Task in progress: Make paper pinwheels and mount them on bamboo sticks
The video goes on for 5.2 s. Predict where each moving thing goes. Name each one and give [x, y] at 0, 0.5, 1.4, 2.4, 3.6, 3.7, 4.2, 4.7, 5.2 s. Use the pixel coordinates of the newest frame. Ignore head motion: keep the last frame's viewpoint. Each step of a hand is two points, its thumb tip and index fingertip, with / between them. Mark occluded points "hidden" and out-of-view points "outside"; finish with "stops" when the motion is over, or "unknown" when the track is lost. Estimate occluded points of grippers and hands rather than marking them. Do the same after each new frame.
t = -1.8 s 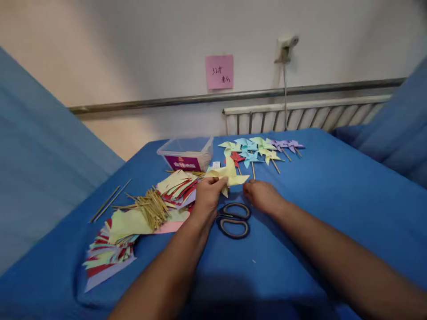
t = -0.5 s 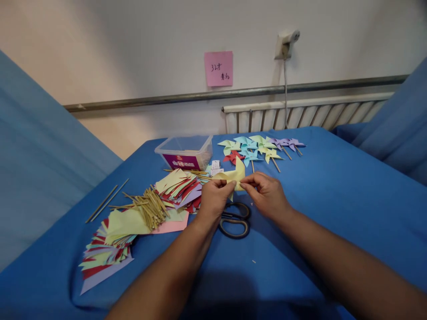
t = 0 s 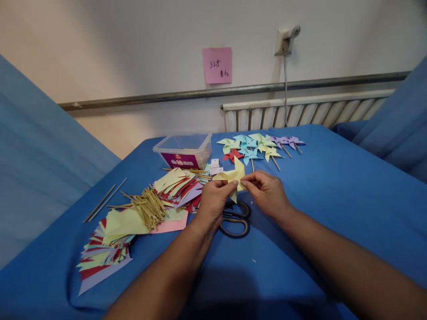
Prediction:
pale yellow paper pinwheel: [235, 178] [235, 178] [239, 176] [238, 176] [240, 178] [240, 178] [240, 178] [248, 172] [234, 169]
left hand: [240, 182]/[237, 188] [240, 183]/[237, 188] [239, 182]/[239, 186] [238, 183]/[236, 187] [243, 182]/[236, 186] [243, 182]/[236, 187] [243, 184]/[235, 188] [241, 184]/[241, 177] [240, 182]/[236, 173]
right hand: [244, 182]/[241, 183] [243, 182]/[241, 183] [243, 183]/[241, 185] [240, 182]/[245, 179] [240, 180]/[243, 183] [241, 179]/[243, 183] [240, 181]/[243, 184] [248, 175]/[249, 180] [239, 181]/[234, 177]

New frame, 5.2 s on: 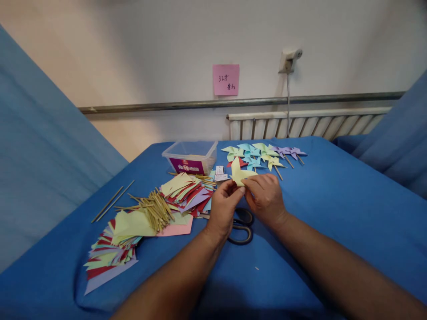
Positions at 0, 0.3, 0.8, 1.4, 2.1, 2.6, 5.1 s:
pale yellow paper pinwheel: [241, 176] [233, 177] [240, 186] [242, 189] [245, 186] [251, 179] hidden
left hand: [247, 189]/[242, 180] [238, 182]/[237, 182] [243, 188]/[236, 185] [251, 194]/[243, 187] [247, 191]/[243, 191] [254, 182]/[249, 188] unknown
right hand: [245, 188]/[240, 184] [238, 195]/[233, 183] [251, 187]/[250, 179] [246, 188]/[250, 186] [246, 189]/[245, 188] [254, 180]/[255, 186] [235, 185]/[236, 190]

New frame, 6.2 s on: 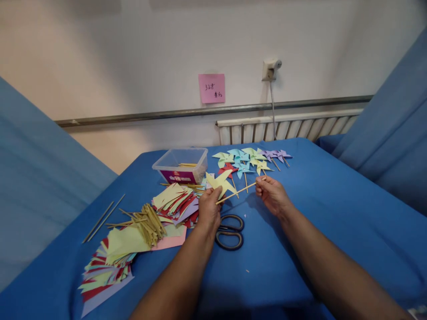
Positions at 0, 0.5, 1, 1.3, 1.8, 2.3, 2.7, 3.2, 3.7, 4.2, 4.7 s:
pale yellow paper pinwheel: [221, 183] [227, 186] stops
bamboo stick: [239, 191] [251, 211] [247, 217] [244, 218] [244, 219] [242, 220] [242, 219] [241, 220] stops
left hand: [225, 186]/[222, 190] [230, 190]/[228, 195] [232, 192]/[231, 196] [234, 192]/[232, 197] [232, 191]/[230, 196] stops
right hand: [257, 179]/[259, 183] [250, 182]/[245, 188] [237, 195]/[239, 199] [235, 197]/[238, 201] [235, 198]/[237, 202] [233, 200]/[237, 203] stops

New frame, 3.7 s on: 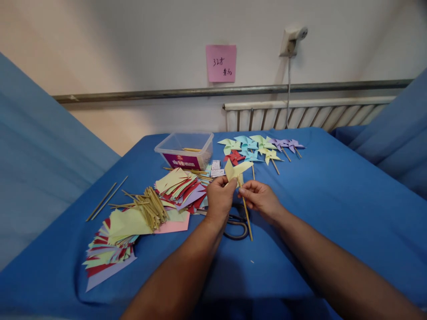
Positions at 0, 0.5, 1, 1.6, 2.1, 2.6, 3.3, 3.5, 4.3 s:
left hand: [237, 179]/[234, 186] [236, 178]/[234, 187] [236, 179]/[234, 186] [237, 179]/[235, 188] [239, 180]/[236, 186] [243, 181]/[241, 179] [239, 176]/[235, 186] [237, 177]/[234, 187] [239, 179]/[238, 188]

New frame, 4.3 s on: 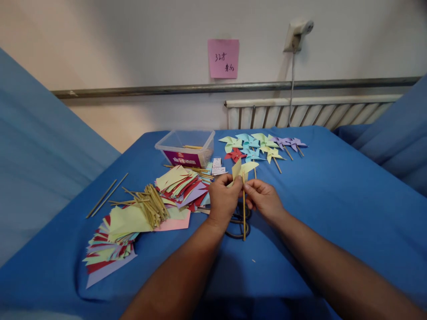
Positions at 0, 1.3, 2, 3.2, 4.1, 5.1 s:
bamboo stick: [244, 208] [242, 209] [244, 208] [246, 204] [247, 197] [242, 204]
left hand: [240, 177]/[239, 186] [240, 179]/[240, 186] [241, 180]/[241, 188] [244, 181]/[243, 185] [248, 176]/[246, 173] [238, 173]/[233, 175]
right hand: [242, 184]/[243, 193] [241, 186]/[243, 192] [242, 184]/[246, 192] [242, 185]/[247, 192] [244, 183]/[246, 190] [239, 188]/[242, 183]

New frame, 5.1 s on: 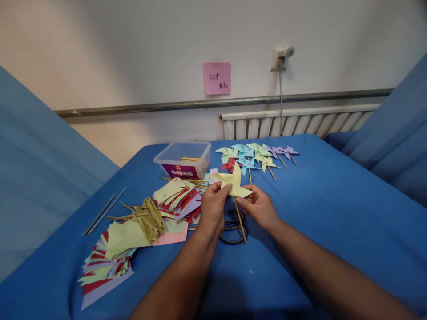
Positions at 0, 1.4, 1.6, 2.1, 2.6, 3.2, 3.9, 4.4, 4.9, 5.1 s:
pale yellow paper pinwheel: [232, 185] [236, 189] [237, 190] [238, 190] [238, 191] [242, 195] stops
bamboo stick: [239, 214] [232, 219] [232, 221] [232, 221] [232, 221] [234, 222] [233, 225] stops
left hand: [233, 185]/[230, 186] [239, 189]/[234, 187] [239, 189]/[234, 189] [240, 190]/[236, 190] [240, 191]/[237, 189] [247, 194]/[241, 193] [250, 194]/[244, 195] [249, 194]/[244, 193] [252, 196]/[244, 197] [253, 197]/[244, 198]
right hand: [236, 199]/[239, 193] [238, 199]/[241, 187] [239, 197]/[242, 188] [239, 197]/[241, 188] [238, 200]/[240, 189] [248, 186]/[247, 190] [248, 191]/[241, 185] [246, 190]/[244, 187] [251, 185]/[248, 187] [250, 185]/[249, 188]

